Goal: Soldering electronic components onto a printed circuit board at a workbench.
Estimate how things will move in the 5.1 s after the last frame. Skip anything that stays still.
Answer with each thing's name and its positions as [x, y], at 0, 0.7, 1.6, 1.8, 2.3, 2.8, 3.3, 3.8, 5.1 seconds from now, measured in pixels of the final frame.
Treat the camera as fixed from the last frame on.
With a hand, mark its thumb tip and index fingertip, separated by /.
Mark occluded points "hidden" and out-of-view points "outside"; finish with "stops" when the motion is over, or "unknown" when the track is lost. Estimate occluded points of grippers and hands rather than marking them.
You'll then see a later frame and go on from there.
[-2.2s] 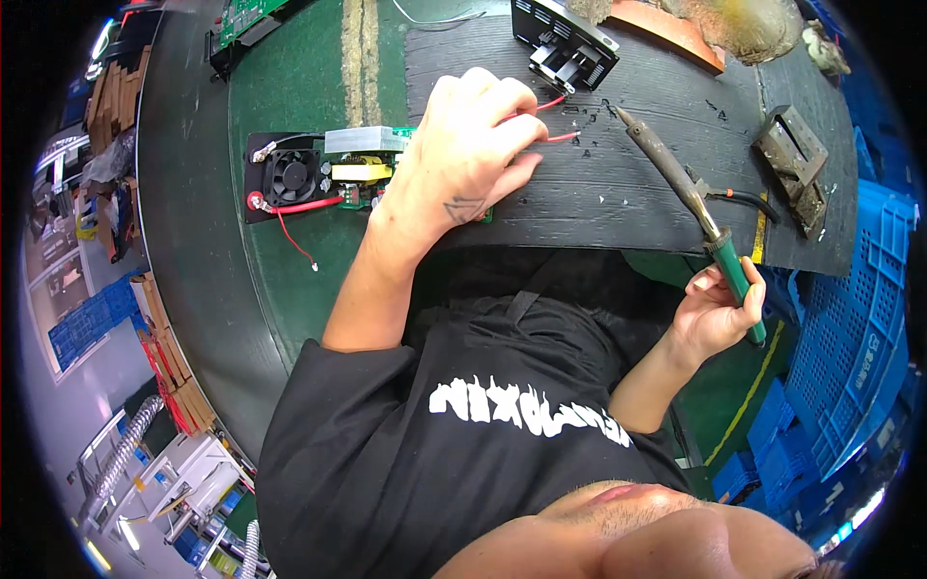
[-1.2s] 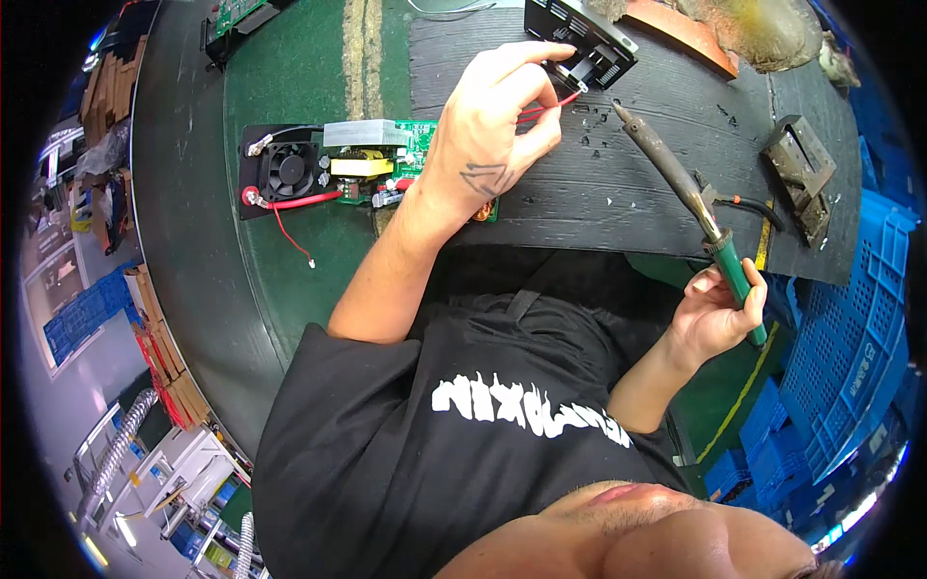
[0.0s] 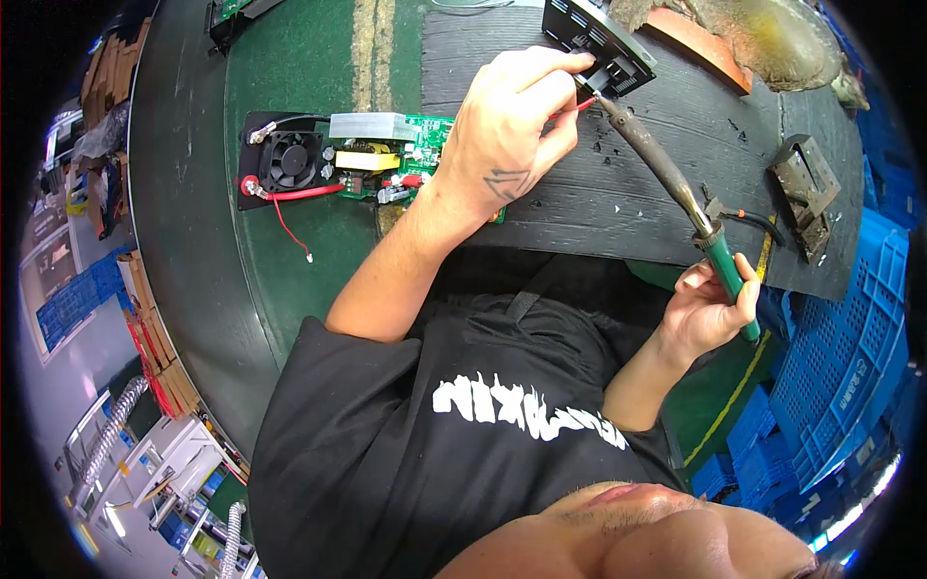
green-handled soldering iron: [692, 210] [694, 214] [694, 214] [695, 215] [695, 216] [701, 218] [707, 220] [710, 222] [713, 238]
right hand: [755, 291]/[736, 251] [755, 299]/[735, 257] [757, 299]/[737, 258] [757, 300]/[736, 259] [758, 300]/[736, 258] [760, 301]/[741, 263] [762, 299]/[743, 265] [762, 302]/[748, 266] [761, 318]/[748, 282]

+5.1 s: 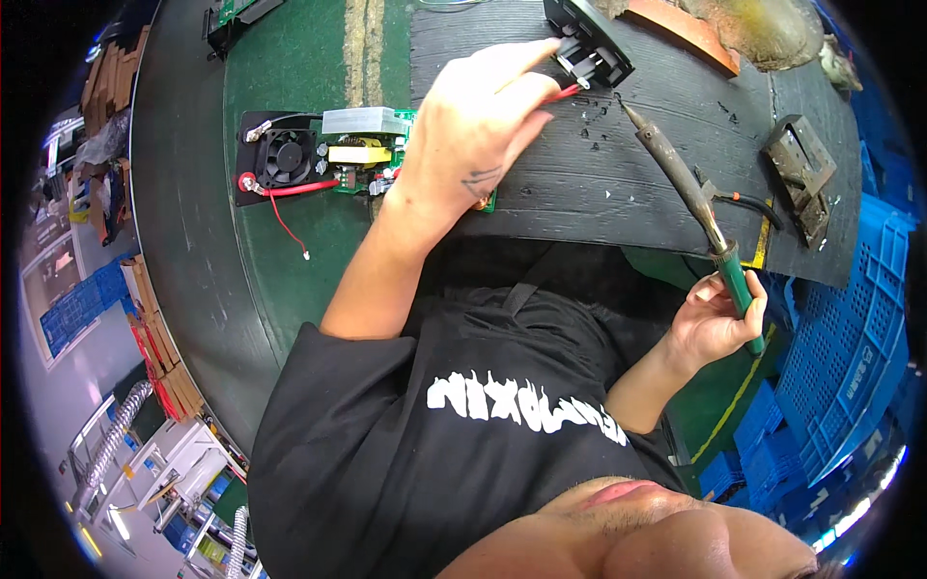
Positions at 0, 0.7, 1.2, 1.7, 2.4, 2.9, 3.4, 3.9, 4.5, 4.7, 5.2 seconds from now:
green-handled soldering iron: [710, 223] [727, 249] [735, 237] [667, 134] hidden hidden hidden hidden hidden outside [778, 131]
green circuit board with fan: [364, 153] [345, 169] [255, 205] [236, 262] stops
black socket panel: [589, 42] [516, 43] [189, 147] [230, 331] stops
left hand: [544, 112]/[548, 90] [392, 62]/[389, 53] [188, 187]/[187, 191] [275, 306]/[253, 316] [285, 296]/[273, 310] [284, 291]/[275, 300] [289, 292]/[278, 302] [290, 293]/[279, 304] [285, 299]/[281, 304] [282, 315]/[275, 318] [277, 227]/[217, 225]
right hand: [762, 303]/[747, 267] [764, 326]/[755, 290] [774, 320]/[763, 281] [771, 210]/[735, 162] [394, 125]/[364, 132] [320, 100]/[298, 115] [345, 57]/[319, 71] [351, 23]/[324, 41] outside [638, 13]/outside [844, 323]/[843, 273]

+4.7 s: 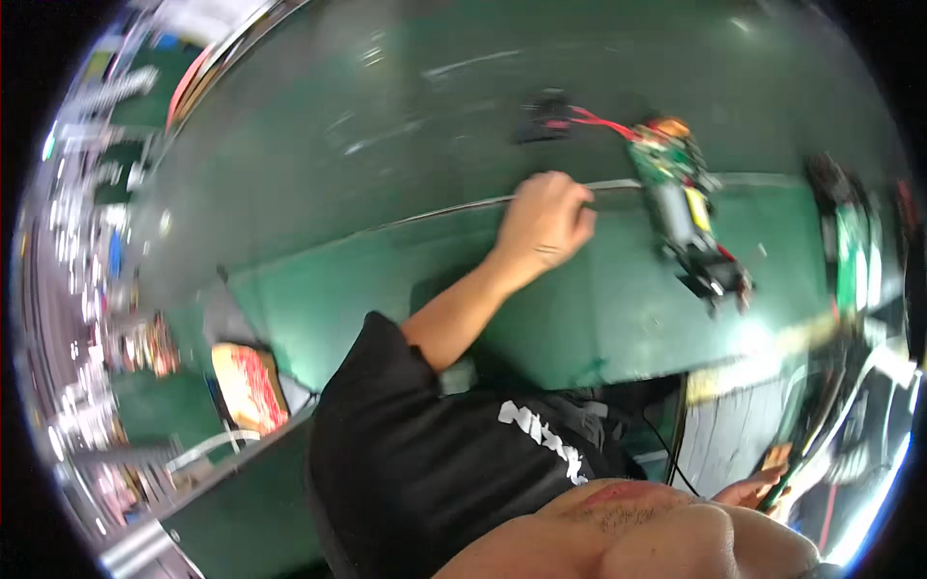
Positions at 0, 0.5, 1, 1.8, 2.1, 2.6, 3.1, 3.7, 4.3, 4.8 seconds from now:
green-handled soldering iron: [794, 470] [722, 539] [684, 569] [684, 564] [675, 569] [652, 578] [661, 576] [668, 573] [644, 571] outside
green circuit board with fan: [687, 210] [687, 210] [687, 228] [620, 201] hidden hidden hidden [724, 336] stops
green circuit board with fan: [844, 246] [844, 246] [844, 246] [844, 246] [844, 246] [843, 248] [848, 267] [749, 361] [753, 380] [753, 380]
black socket panel: hidden [821, 355] [821, 355] [821, 355] [821, 355] [821, 355] [821, 355] [821, 355] [835, 363] [803, 426]
left hand: [585, 213]/[582, 202] [728, 311]/[760, 268] [681, 237]/[703, 221] [597, 180]/[614, 173] [806, 269]/[848, 274] [827, 247]/[850, 262] [853, 263]/[856, 262] [760, 365]/[768, 365] [817, 357]/[821, 355] [806, 388]/[812, 390]
right hand: [766, 505]/[786, 470] outside outside outside outside outside outside outside outside outside

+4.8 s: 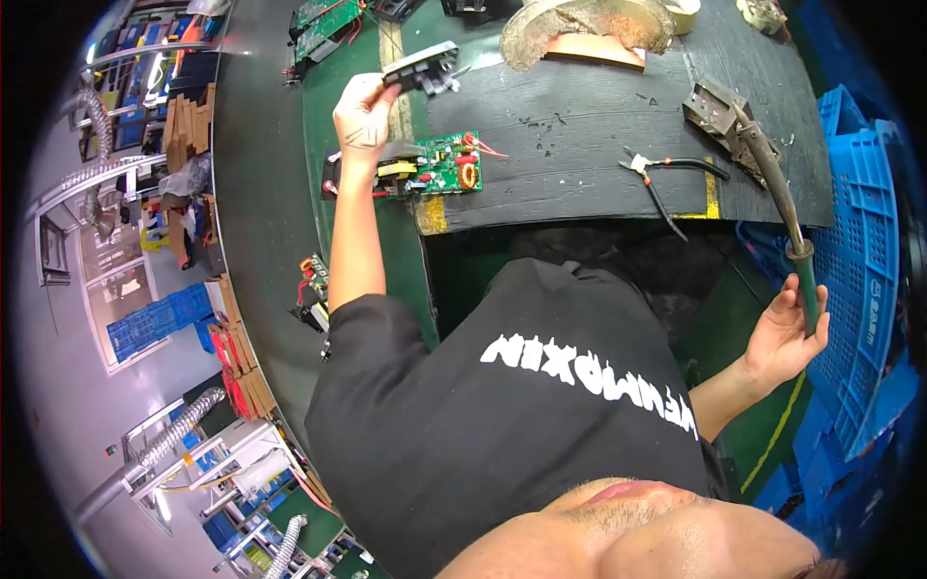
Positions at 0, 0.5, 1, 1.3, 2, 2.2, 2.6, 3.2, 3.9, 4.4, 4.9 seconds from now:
green-handled soldering iron: [791, 219] [760, 223] [732, 202] [724, 195] [676, 188] [661, 186] [642, 181] [638, 180] [632, 176] stops
black socket panel: [423, 68] [525, 97] [509, 91] [509, 91] [509, 91] [514, 95] [520, 95] stops
silver solder wire: [416, 83] [416, 83] [446, 75] [437, 80] [498, 137] [498, 132] [497, 124] stops
left hand: [399, 85]/[395, 76] [502, 88]/[508, 78] [460, 78]/[457, 59] [433, 88]/[437, 80] [511, 153]/[501, 148] [514, 147]/[505, 143] [518, 141]/[505, 137] [518, 140]/[508, 134] [515, 139]/[505, 135] [513, 125]/[508, 120] [513, 139]/[503, 137]
right hand: [824, 320]/[819, 287] [795, 325]/[789, 291] [787, 300]/[773, 263] [783, 290]/[768, 254] [756, 254]/[730, 222] [744, 244]/[715, 215] [722, 228]/[695, 202] [719, 223]/[691, 199] [712, 215]/[684, 194] stops

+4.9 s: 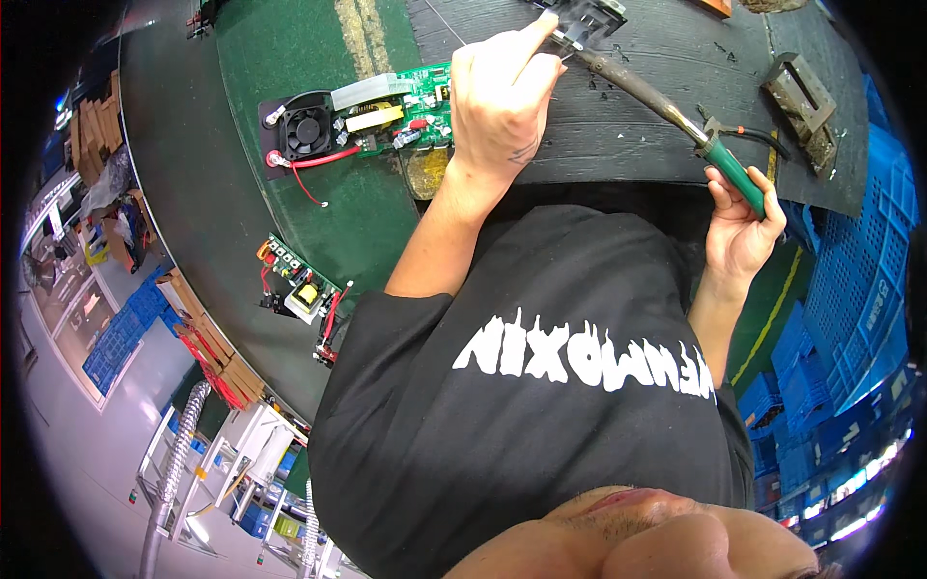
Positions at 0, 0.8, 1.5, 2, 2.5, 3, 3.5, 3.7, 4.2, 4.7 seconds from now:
green-handled soldering iron: [687, 124] [700, 137] [696, 125] [695, 124] [699, 126] [703, 127] [726, 136] [733, 134] [699, 116] [688, 109]
black socket panel: [585, 17] [587, 20] [587, 17] [589, 17] [589, 18] [576, 12] stops
silver solder wire: [565, 56] [572, 57] [570, 52] [573, 49] [573, 50] [571, 53] [446, 5] [482, 16] [562, 71] [549, 72]
left hand: [560, 70]/[550, 67] [563, 65]/[554, 58] [566, 56]/[560, 45] [567, 53]/[569, 39] [563, 49]/[564, 37] [559, 59]/[552, 48] [441, 15]/[432, 6] [471, 23]/[459, 17] [547, 65]/[539, 54] [549, 60]/[541, 51]
right hand: [773, 195]/[747, 164] [783, 214]/[760, 179] [785, 206]/[761, 171] [783, 203]/[758, 168] unknown

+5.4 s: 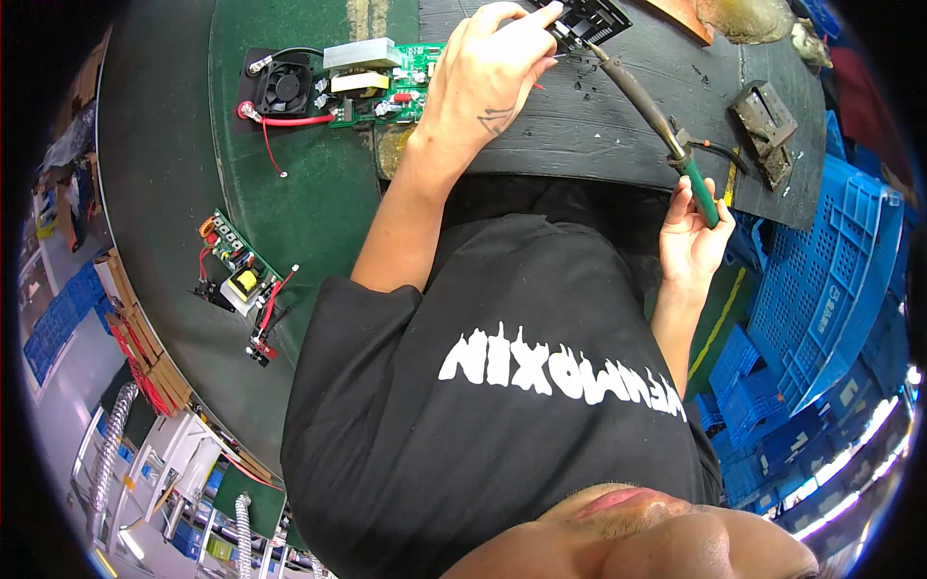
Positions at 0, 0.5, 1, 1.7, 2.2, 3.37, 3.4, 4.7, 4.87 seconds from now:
green-handled soldering iron: [666, 133] [673, 135] [690, 142] [730, 168] [726, 163] [679, 159] [678, 160] [661, 143] [662, 143]
green circuit board with fan: [366, 83] [366, 83] [366, 83] [366, 83] [373, 76] [409, 82] stops
silver solder wire: [561, 56] [560, 51] [512, 17] outside stops
left hand: [548, 51]/[553, 33] [551, 50]/[554, 26] outside [480, 27]/[488, 4] [496, 56]/[501, 38] [537, 71]/[548, 49] [540, 73]/[550, 51] [556, 51]/[568, 35] [557, 57]/[568, 37]
right hand: [718, 201]/[707, 182] [721, 203]/[711, 185] [730, 209]/[724, 191] [751, 241]/[749, 224] [751, 237]/[749, 219] [737, 230]/[725, 207] [736, 228]/[722, 204] [722, 197]/[707, 179] [722, 197]/[707, 179]

